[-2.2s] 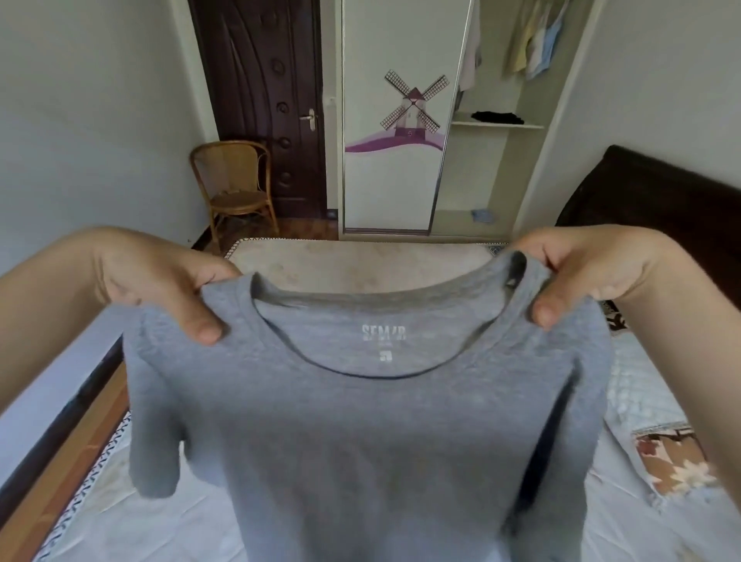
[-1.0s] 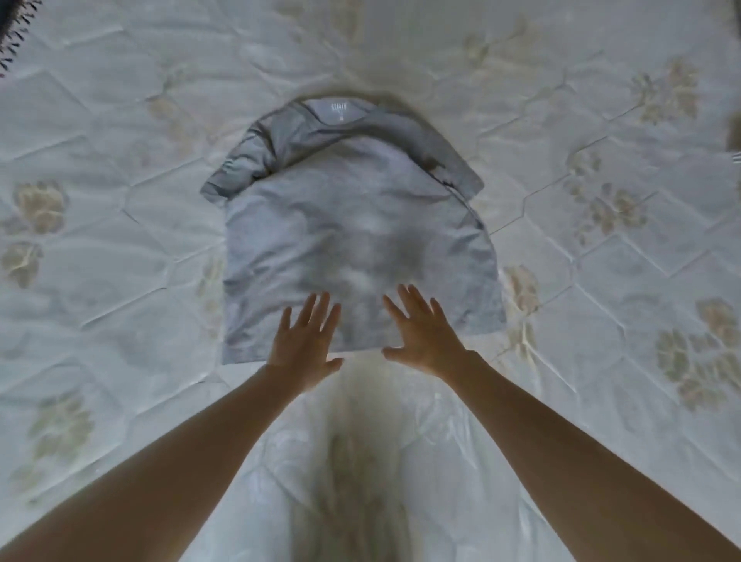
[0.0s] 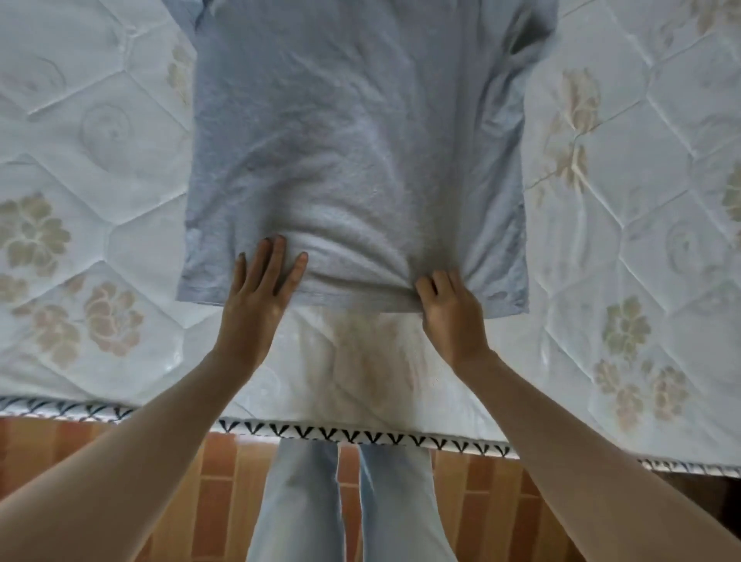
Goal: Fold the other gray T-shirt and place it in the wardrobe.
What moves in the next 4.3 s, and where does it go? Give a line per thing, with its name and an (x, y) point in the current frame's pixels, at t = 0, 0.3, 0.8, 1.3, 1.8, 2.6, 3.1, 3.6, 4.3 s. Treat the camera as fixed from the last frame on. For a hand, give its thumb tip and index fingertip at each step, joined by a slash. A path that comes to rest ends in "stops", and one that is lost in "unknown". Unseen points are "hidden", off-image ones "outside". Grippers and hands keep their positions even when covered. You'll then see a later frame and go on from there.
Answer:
gray T-shirt: (361, 133) (357, 187) (354, 186) (354, 192) (380, 202) (410, 173) (418, 179) (423, 179) (423, 167)
left hand: (263, 292)/(295, 252) (252, 364)/(287, 319) (360, 316)/(368, 281) (474, 281)/(481, 253) (517, 295)/(520, 268) (539, 146)/(546, 127) (584, 107)/(550, 105) (609, 117)/(591, 119) (609, 106)/(596, 110)
right hand: (442, 302)/(429, 291) (430, 368)/(420, 362) (472, 314)/(479, 305) (508, 274)/(508, 286) (521, 336)/(519, 350) (583, 120)/(567, 151) (562, 151)/(570, 172) (580, 185)/(572, 196) (559, 163)/(562, 170)

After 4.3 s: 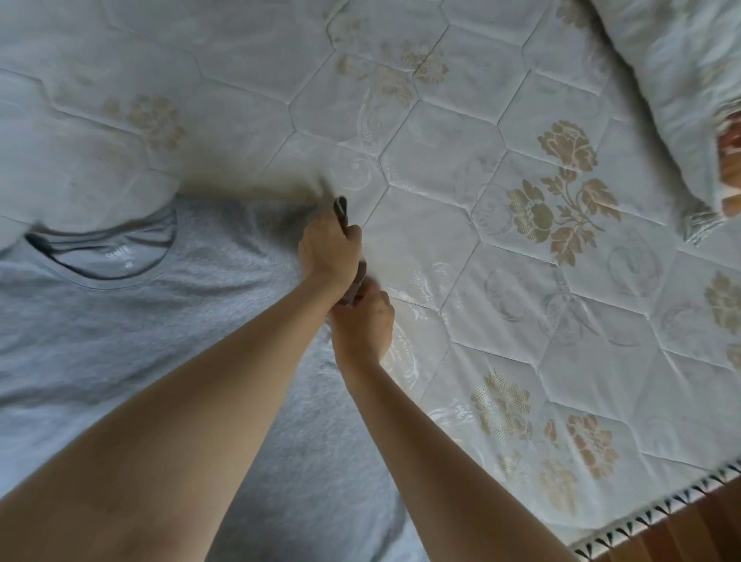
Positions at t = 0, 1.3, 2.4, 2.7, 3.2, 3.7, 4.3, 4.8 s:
gray T-shirt: (174, 400) (173, 404) (168, 419) (173, 418) (178, 410) (180, 412) (189, 422) (189, 422)
left hand: (348, 222)/(341, 229) (293, 237)/(303, 243) (293, 318)/(289, 312) (277, 336)/(270, 329) (313, 265)/(307, 226) (266, 273)/(247, 229) outside outside
right hand: (333, 294)/(349, 291) (324, 330)/(318, 306) (317, 319)/(322, 323) (321, 338)/(320, 331) (310, 356)/(321, 314) (314, 370)/(319, 321) (16, 334)/(51, 366) outside

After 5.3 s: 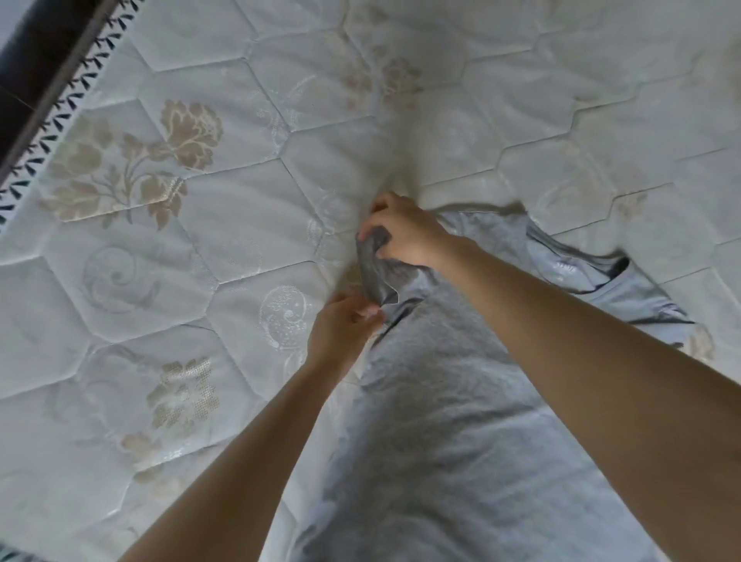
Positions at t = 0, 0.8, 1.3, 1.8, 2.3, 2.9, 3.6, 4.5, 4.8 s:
gray T-shirt: (492, 406) (490, 403) (501, 399) (503, 400) (504, 401) (501, 400) (503, 401) (503, 400) (488, 387)
left hand: (384, 313)/(383, 311) (368, 308)/(358, 321) (419, 308)/(378, 289) (399, 329)/(415, 331) (426, 335)/(429, 320) (412, 351)/(427, 344) (455, 293)/(462, 263) (410, 373)/(416, 335) (422, 533)/(419, 475)
right hand: (383, 254)/(365, 238) (365, 212)/(367, 208) (423, 192)/(421, 197) (450, 242)/(456, 230) (434, 239)/(466, 241) (433, 238)/(445, 233) (421, 338)/(449, 307) (425, 444)/(436, 397) outside/(497, 509)

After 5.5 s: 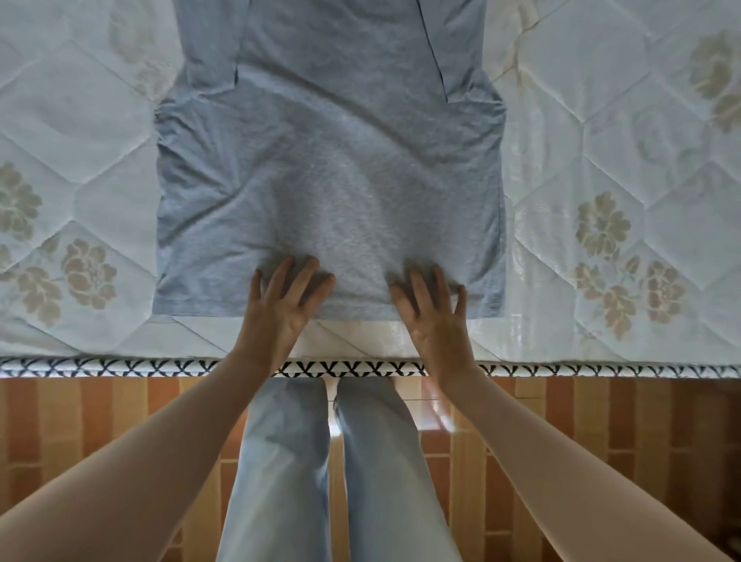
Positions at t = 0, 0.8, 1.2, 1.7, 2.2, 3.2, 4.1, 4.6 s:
gray T-shirt: (333, 133) (334, 124) (320, 80) (323, 45) (328, 12) (327, 29) (315, 13) (319, 17)
left hand: (288, 309)/(320, 276) (209, 301)/(237, 285) (183, 236)/(185, 211) outside outside outside outside outside
right hand: (428, 320)/(402, 275) (424, 305)/(412, 274) (466, 253)/(448, 235) outside/(487, 4) outside outside outside outside

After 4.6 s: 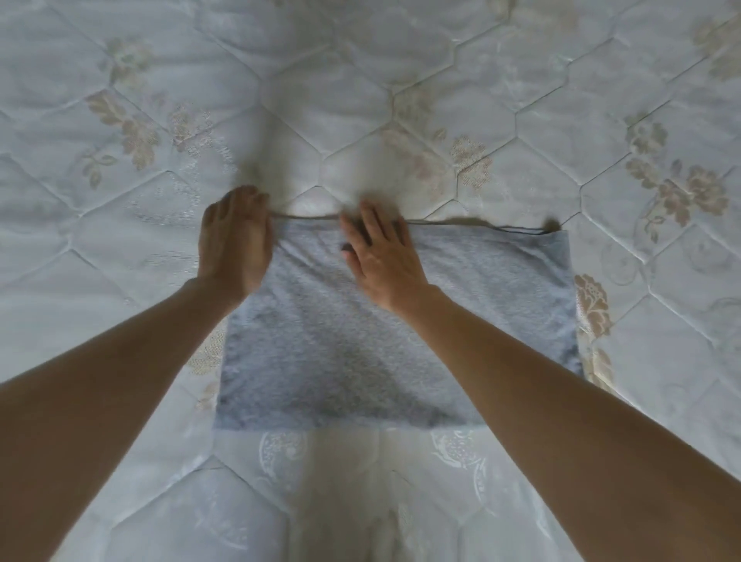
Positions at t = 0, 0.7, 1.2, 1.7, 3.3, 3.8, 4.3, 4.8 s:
gray T-shirt: (399, 322) (392, 325) (395, 324) (395, 322) (436, 349) (624, 198) hidden (617, 418)
left hand: (261, 219)/(257, 205) (413, 353)/(415, 315) (389, 313)/(385, 277) (397, 284)/(384, 248) unknown
right hand: (346, 248)/(345, 207) (445, 346)/(453, 311) (393, 317)/(398, 284) (486, 284)/(502, 249) (545, 361)/(563, 358) outside unknown

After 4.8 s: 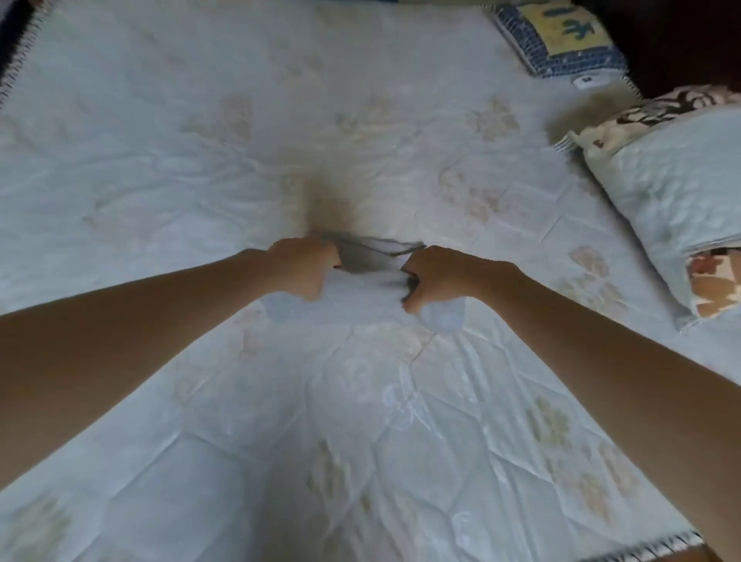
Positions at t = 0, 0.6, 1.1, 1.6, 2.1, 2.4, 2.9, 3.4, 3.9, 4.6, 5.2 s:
gray T-shirt: (365, 287) (354, 397) (355, 364) (353, 356) (353, 354) (354, 353) (354, 354) (354, 354) (354, 354) (355, 353) (272, 262)
left hand: (303, 284)/(314, 282) (288, 489)/(304, 472) (323, 347)/(322, 334) (317, 314)/(306, 303) (307, 288)/(303, 286) (336, 323)/(348, 304) (329, 311)/(322, 291) (325, 383)/(327, 354) (309, 361)/(302, 336) (305, 330)/(300, 342) (143, 248)/(157, 269)
right hand: (409, 311)/(421, 295) (419, 493)/(415, 477) (397, 353)/(396, 336) (387, 316)/(393, 308) (394, 288)/(393, 281) (365, 314)/(366, 297) (385, 316)/(393, 294) (383, 380)/(392, 353) (403, 352)/(415, 329) (402, 340)/(404, 344) (358, 207)/(359, 221)

